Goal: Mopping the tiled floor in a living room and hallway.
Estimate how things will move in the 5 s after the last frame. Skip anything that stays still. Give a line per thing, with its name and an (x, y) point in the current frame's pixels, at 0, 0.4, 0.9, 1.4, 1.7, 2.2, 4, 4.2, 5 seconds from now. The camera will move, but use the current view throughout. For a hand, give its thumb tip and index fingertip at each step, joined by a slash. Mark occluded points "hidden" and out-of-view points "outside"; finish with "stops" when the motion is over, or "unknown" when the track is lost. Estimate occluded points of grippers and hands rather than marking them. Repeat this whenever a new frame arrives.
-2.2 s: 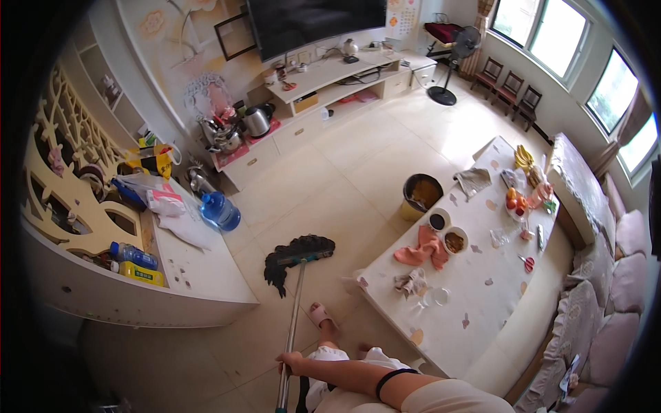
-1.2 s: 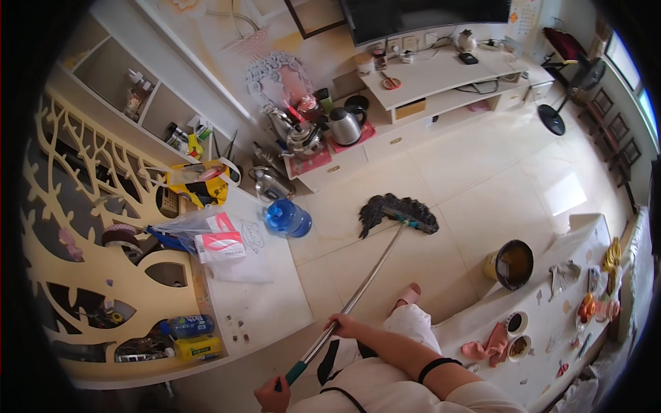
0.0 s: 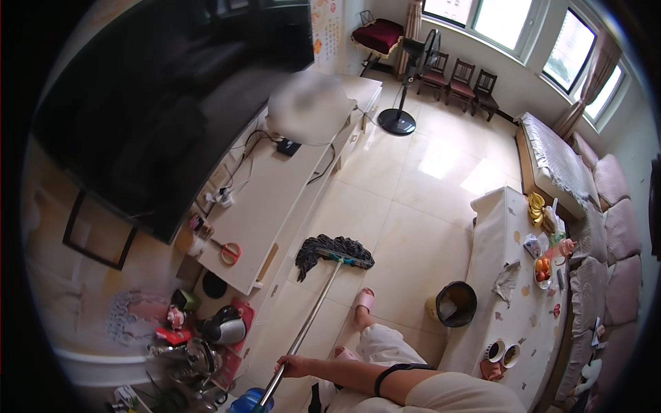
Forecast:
mop with dark head and metal handle: (314, 310) (334, 256) (366, 182) (393, 135) (413, 124) (440, 109) (483, 68) (495, 72) (492, 68)
left hand: outside (234, 371)/(244, 384) (267, 210)/(262, 231) (316, 108)/(320, 120) (364, 95)/(360, 104) (412, 71)/(413, 78) (478, 31)/(477, 31) (494, 39)/(493, 40) (481, 31)/(479, 31)
right hand: (277, 362)/(278, 363) (286, 321)/(286, 323) (304, 228)/(304, 230) (349, 157)/(348, 158) (375, 145)/(374, 145) (412, 122)/(410, 122) (471, 82)/(473, 83) (487, 92)/(488, 94) (484, 88)/(486, 89)

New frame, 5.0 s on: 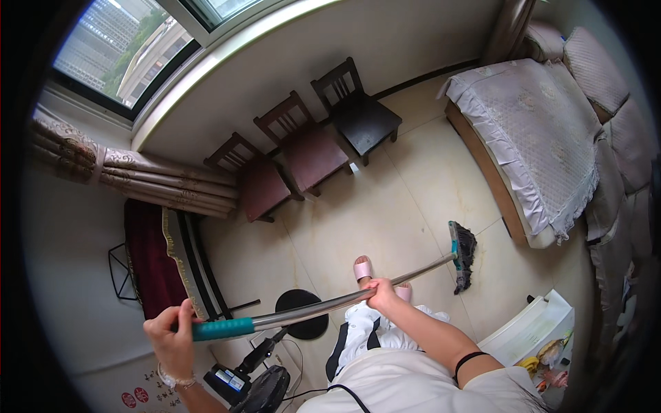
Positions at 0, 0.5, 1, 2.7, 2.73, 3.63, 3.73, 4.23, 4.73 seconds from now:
mop with dark head and metal handle: (356, 296) (303, 230) (402, 190) (480, 223) (481, 223) (450, 368) (455, 360) (468, 353) outside
left hand: (187, 302)/(190, 316) (155, 281)/(155, 300) (239, 156)/(219, 157) (516, 43)/(502, 33) (519, 47)/(505, 38) (507, 290)/(501, 285) (532, 259)/(524, 248) (523, 275)/(526, 258) outside/(450, 411)
right hand: (371, 280)/(378, 284) (279, 241)/(279, 241) (367, 183)/(366, 184) (463, 170)/(463, 168) (464, 171)/(463, 169) (446, 339)/(443, 338) (463, 312)/(459, 311) (479, 318)/(476, 315) (402, 391)/(398, 390)

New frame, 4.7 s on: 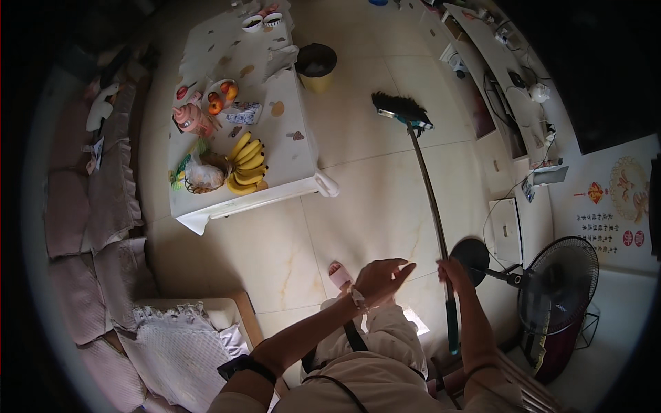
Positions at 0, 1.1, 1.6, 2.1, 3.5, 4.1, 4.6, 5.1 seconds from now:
mop with dark head and metal handle: (430, 196) (461, 182) (435, 85) (439, 115) (478, 127) (460, 53) (427, 6) outside
left hand: (408, 269)/(402, 265) (396, 190)/(385, 202) (370, 157)/(359, 169) (369, 105)/(363, 114) (455, 83)/(451, 88) (380, 49)/(379, 54) (388, 47)/(390, 52) outside
right hand: (436, 264)/(439, 269) (480, 258)/(487, 264) (439, 114)/(444, 118) (482, 182)/(485, 185) (519, 186)/(518, 190) (506, 88)/(507, 87) (474, 16)/(472, 18) (378, 14)/(381, 13)

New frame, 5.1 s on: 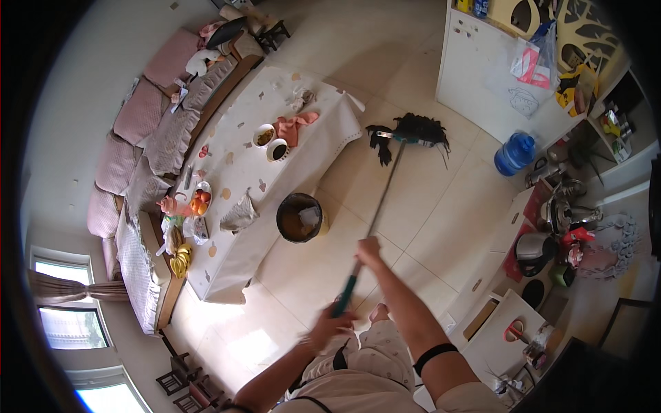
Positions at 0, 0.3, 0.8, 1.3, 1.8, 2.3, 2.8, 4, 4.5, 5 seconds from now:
mop with dark head and metal handle: (375, 215) (330, 245) (317, 211) (439, 165) (466, 147) (434, 76) (380, 20) (391, 3) (430, 11) (441, 8)
left hand: (358, 316)/(358, 313) (254, 372)/(256, 378) (244, 303)/(239, 315) (377, 181)/(384, 179) (321, 216)/(319, 223) (400, 84)/(402, 91) (360, 6)/(361, 20) outside outside outside
right hand: (372, 246)/(376, 249) (283, 309)/(286, 310) (277, 263)/(279, 266) (451, 217)/(453, 220) (499, 210)/(506, 216) (442, 91)/(447, 97) (374, 48)/(374, 52) (360, 9)/(361, 10) (401, 19)/(401, 20) (418, 16)/(419, 18)

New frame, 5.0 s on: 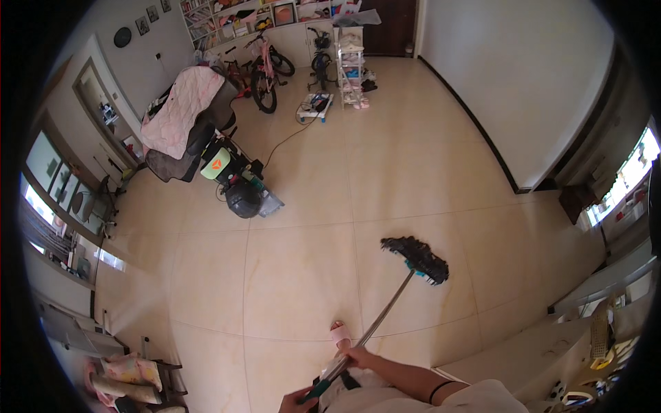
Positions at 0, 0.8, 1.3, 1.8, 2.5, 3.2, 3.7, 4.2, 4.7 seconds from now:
mop with dark head and metal handle: (381, 318) (410, 219) (415, 188) (430, 168) (380, 129) (287, 135) (312, 116) (365, 82) (395, 108)
left hand: (319, 404)/(316, 395) (374, 236)/(375, 237) (383, 189)/(383, 193) (403, 160)/(405, 163) (339, 105)/(342, 107) (246, 119)/(246, 122) (267, 101)/(266, 104) (343, 56)/(344, 56) (360, 80)/(362, 80)
right hand: (342, 358)/(343, 357) (380, 255)/(378, 256) (394, 215)/(393, 216) (420, 189)/(423, 189) (381, 157)/(383, 157) (273, 157)/(274, 158) (299, 128)/(300, 129) (367, 101)/(367, 100) (399, 131)/(397, 129)

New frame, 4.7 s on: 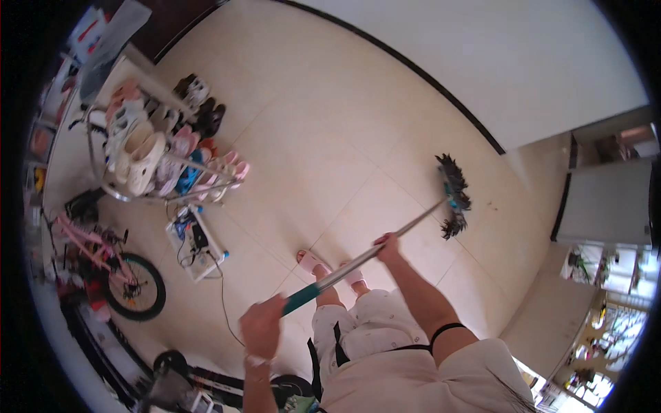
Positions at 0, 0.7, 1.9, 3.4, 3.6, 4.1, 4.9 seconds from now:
mop with dark head and metal handle: (382, 246) (209, 256) (350, 122) (221, 40) (221, 47) (205, 40) (173, 15)
left hand: (278, 311)/(280, 305) (124, 371)/(130, 377) (236, 130)/(234, 134) (192, 53)/(194, 59) (173, 37)/(173, 45) (146, 30)/(145, 37) outside
right hand: (384, 234)/(381, 237) (196, 279)/(199, 282) (346, 154)/(348, 156) (226, 74)/(232, 71) (231, 89)/(235, 95) (221, 86)/(223, 89) (175, 37)/(175, 38)

